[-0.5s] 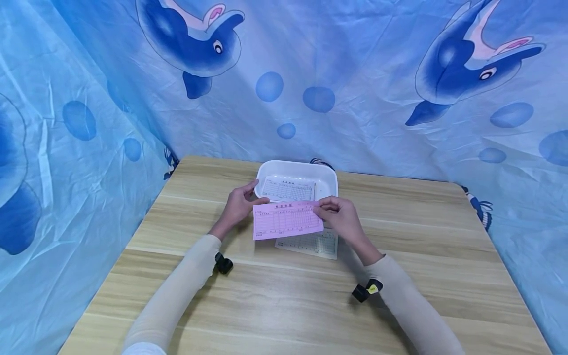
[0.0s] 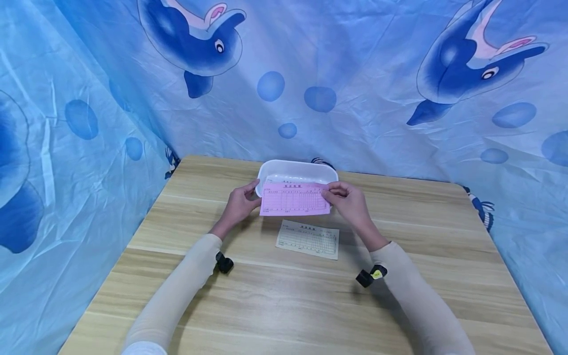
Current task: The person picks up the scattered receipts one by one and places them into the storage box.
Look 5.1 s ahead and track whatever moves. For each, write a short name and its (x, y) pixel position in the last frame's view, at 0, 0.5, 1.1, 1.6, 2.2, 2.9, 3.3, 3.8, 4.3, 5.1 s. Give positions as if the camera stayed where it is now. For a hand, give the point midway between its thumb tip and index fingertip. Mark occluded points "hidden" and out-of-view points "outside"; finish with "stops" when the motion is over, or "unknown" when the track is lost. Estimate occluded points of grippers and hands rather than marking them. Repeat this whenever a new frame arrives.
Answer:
pink receipt: (296, 199) (300, 181) (297, 173) (292, 179) (288, 187) stops
right hand: (319, 192) (325, 176) (318, 168) (309, 172) (304, 176) (313, 168) (325, 177) (336, 202) (333, 224) (330, 234)

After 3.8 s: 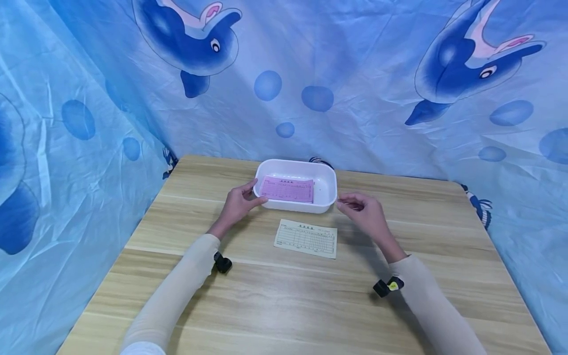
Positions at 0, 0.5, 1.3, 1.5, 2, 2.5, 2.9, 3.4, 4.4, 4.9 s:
pale yellow receipt: (306, 239) (306, 239) (307, 239) (306, 239) (306, 239) (308, 237) (308, 236) (309, 229) (313, 194) (311, 182)
right hand: (334, 202) (331, 224) (328, 233) (327, 235) (327, 236) (328, 234) (329, 231) (331, 223) (337, 191) (334, 177)

